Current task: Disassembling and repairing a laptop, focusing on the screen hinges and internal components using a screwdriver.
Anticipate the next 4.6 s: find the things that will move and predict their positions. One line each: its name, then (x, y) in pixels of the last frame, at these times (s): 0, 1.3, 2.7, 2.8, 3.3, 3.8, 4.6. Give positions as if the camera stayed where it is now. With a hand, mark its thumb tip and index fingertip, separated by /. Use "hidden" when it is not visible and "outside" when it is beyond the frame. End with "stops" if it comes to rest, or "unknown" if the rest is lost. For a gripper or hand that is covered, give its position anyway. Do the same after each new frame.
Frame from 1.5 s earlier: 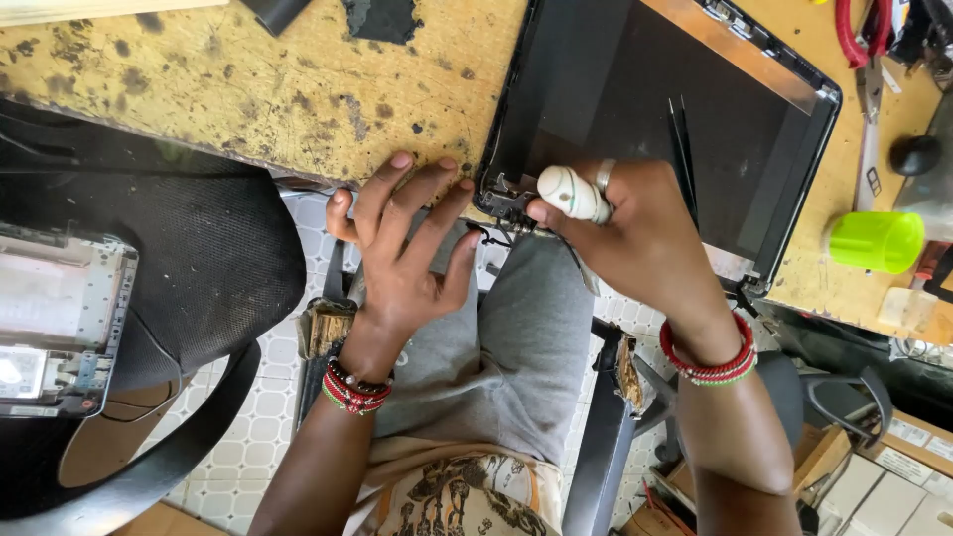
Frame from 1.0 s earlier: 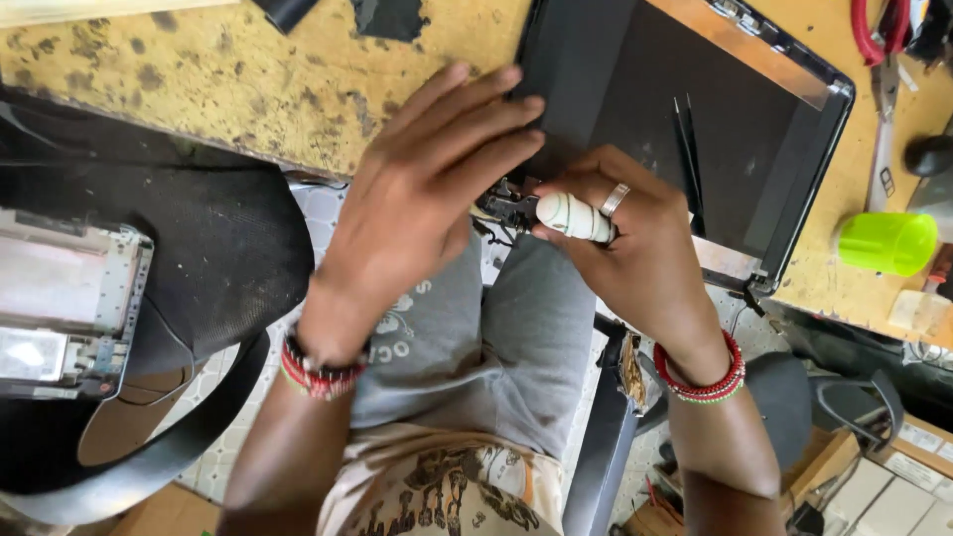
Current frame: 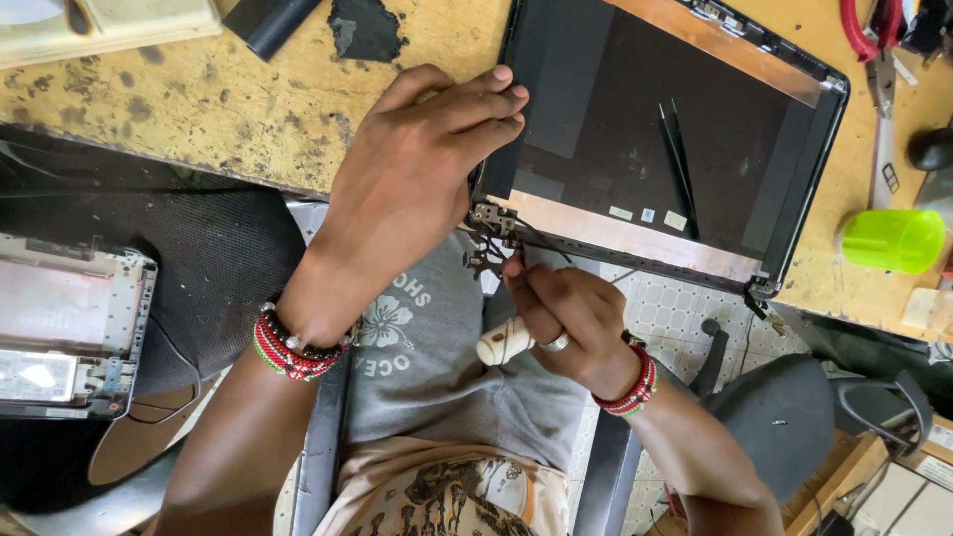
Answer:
left hand: (451, 142)/(522, 124) (475, 137)/(524, 122) (462, 181)/(529, 211) (469, 185)/(523, 219) (481, 185)/(528, 232) (483, 191)/(533, 232) (512, 249)/(545, 236)
right hand: (504, 268)/(524, 286) (511, 204)/(567, 223) (562, 307)/(603, 272) (589, 286)/(607, 272) (613, 232)/(618, 217) (610, 228)/(623, 206) (605, 226)/(629, 211)

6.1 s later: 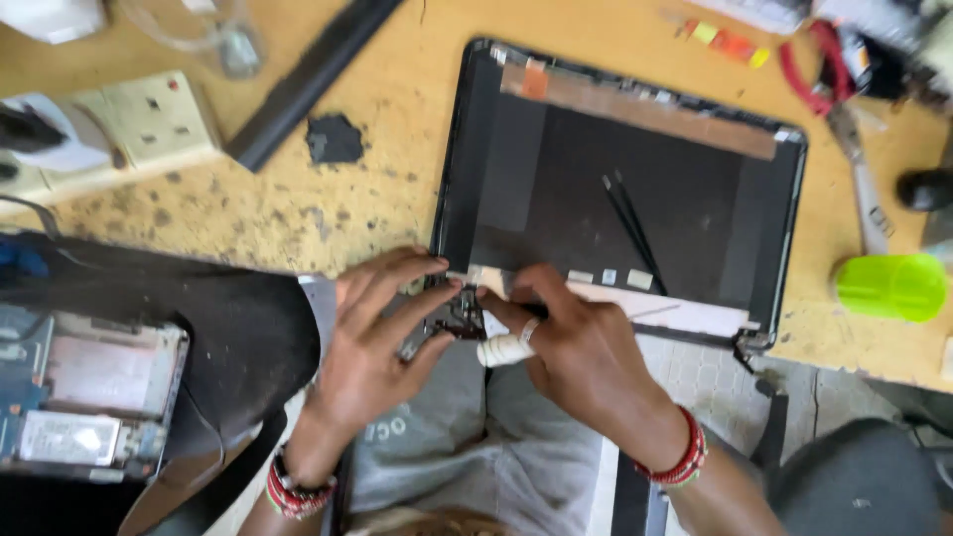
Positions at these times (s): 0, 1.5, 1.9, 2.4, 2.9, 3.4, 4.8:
left hand: (463, 327)/(456, 286) (454, 324)/(452, 309) (446, 337)/(448, 312) (450, 326)/(448, 316) (432, 325)/(443, 319) (410, 311)/(415, 304) (406, 312)/(409, 308)
right hand: (533, 315)/(482, 287) (499, 302)/(496, 297) (482, 287)/(488, 292) (484, 297)/(486, 293) (526, 295)/(541, 277) (615, 273)/(637, 262) (450, 383)/(459, 362)

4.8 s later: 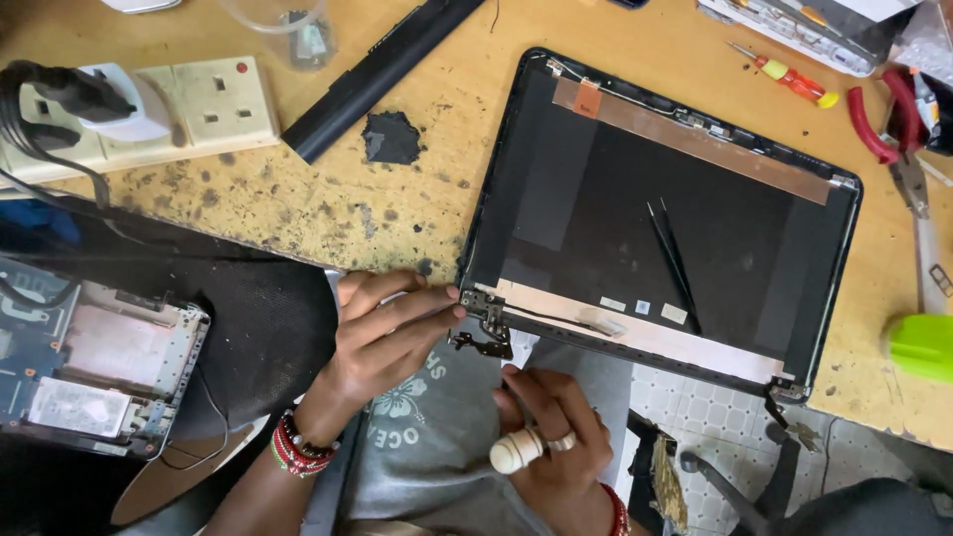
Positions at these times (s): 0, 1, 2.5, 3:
left hand: (459, 316)/(463, 313) (452, 307)/(470, 312) (426, 353)/(418, 321) (311, 466)/(307, 415)
right hand: (496, 396)/(507, 374) (499, 368)/(513, 355) (918, 393)/(941, 336) (836, 285)/(883, 231)

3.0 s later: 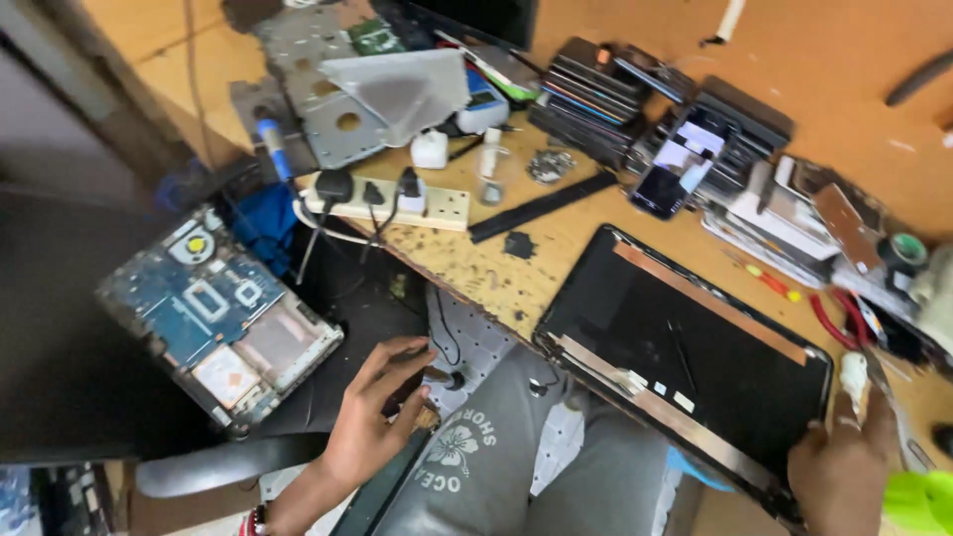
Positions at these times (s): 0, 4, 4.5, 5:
black laptop screen lid with hinges: (688, 365) (679, 384) (838, 419) outside
laptop base with exposed blue motherboard: (217, 320) hidden hidden (567, 386)
right hand: (820, 429)/(845, 387) (800, 505)/(779, 494) outside outside

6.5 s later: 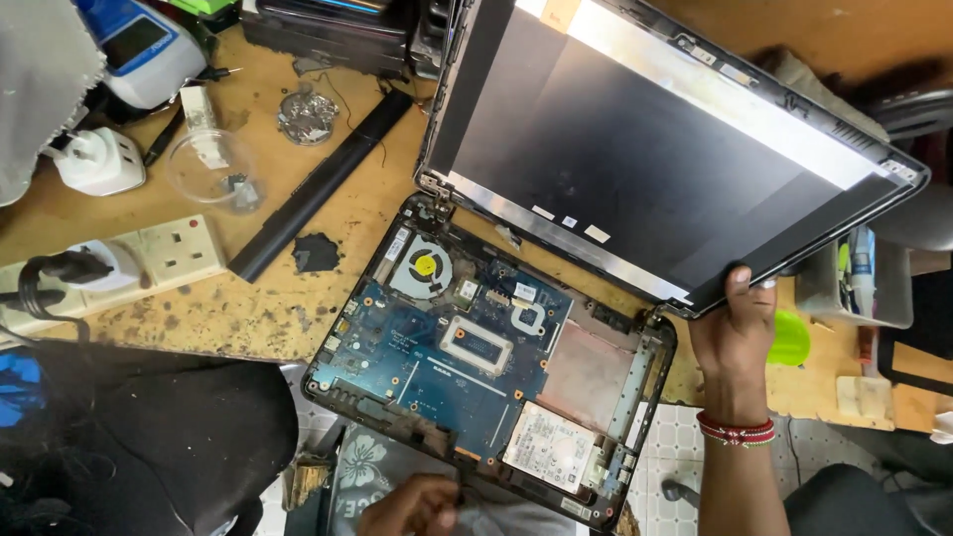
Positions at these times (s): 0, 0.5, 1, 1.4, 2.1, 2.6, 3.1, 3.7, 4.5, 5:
black laptop screen lid with hinges: (655, 149) (658, 154) (646, 163) (642, 162) (667, 155) (659, 156) (659, 162) (655, 168) (596, 164) (620, 176)
left hand: (452, 501)/(458, 487) (424, 292)/(427, 247) (416, 244)/(422, 209) (419, 231)/(418, 210) (429, 262)/(455, 252) (375, 205)/(378, 188) (396, 234)/(415, 205) (403, 229)/(417, 204) (417, 255)/(425, 213) (399, 258)/(424, 227)
right hand: (737, 267)/(756, 228) (734, 277)/(751, 253) (738, 273)/(757, 236) (734, 277)/(756, 239) (753, 283)/(768, 255) (750, 287)/(772, 253) (737, 284)/(753, 252) (735, 289)/(756, 253) (706, 276)/(727, 264) (700, 273)/(721, 238)

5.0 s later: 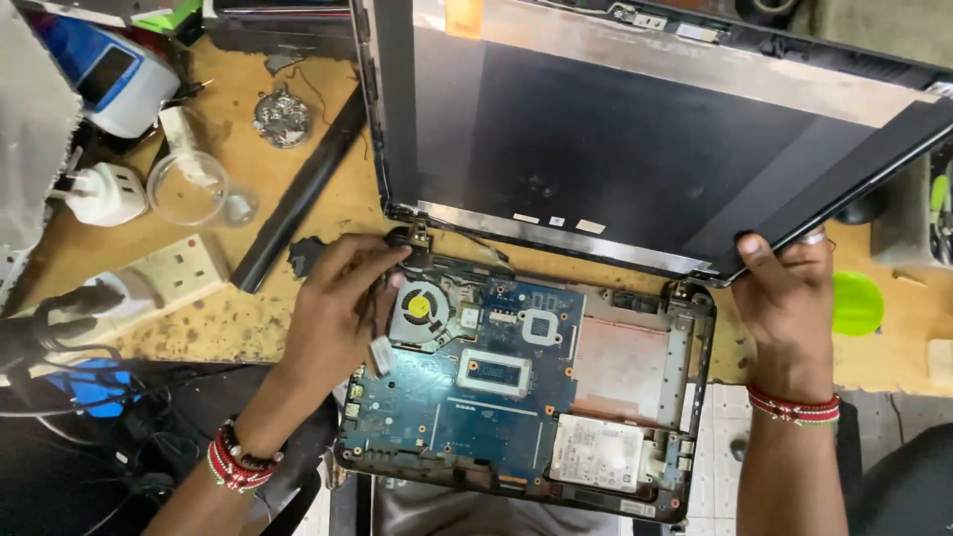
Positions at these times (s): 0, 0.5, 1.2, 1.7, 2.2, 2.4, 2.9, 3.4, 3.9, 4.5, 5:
black laptop screen lid with hinges: (633, 134) (621, 135) (615, 145) (664, 104) (701, 76) (699, 77) (686, 101) (680, 139) (699, 108) (563, 133) (548, 114)
left hand: (391, 284)/(408, 249) (366, 289)/(382, 254) (397, 284)/(361, 249) (388, 234)/(351, 196) (342, 190)/(349, 165) (329, 178)/(344, 162) (421, 203)/(418, 205) (423, 196)/(421, 189) (453, 271)/(440, 289) (702, 379)/(696, 379) (405, 285)/(350, 237)
right hand: (744, 237)/(770, 189) (752, 239)/(776, 183) (757, 250)/(794, 188) (777, 217)/(821, 169) (821, 218)/(875, 158) (820, 228)/(873, 169) (841, 262)/(903, 180) (811, 289)/(838, 298) (854, 251)/(899, 228) (770, 265)/(792, 237) (795, 189)/(832, 130)

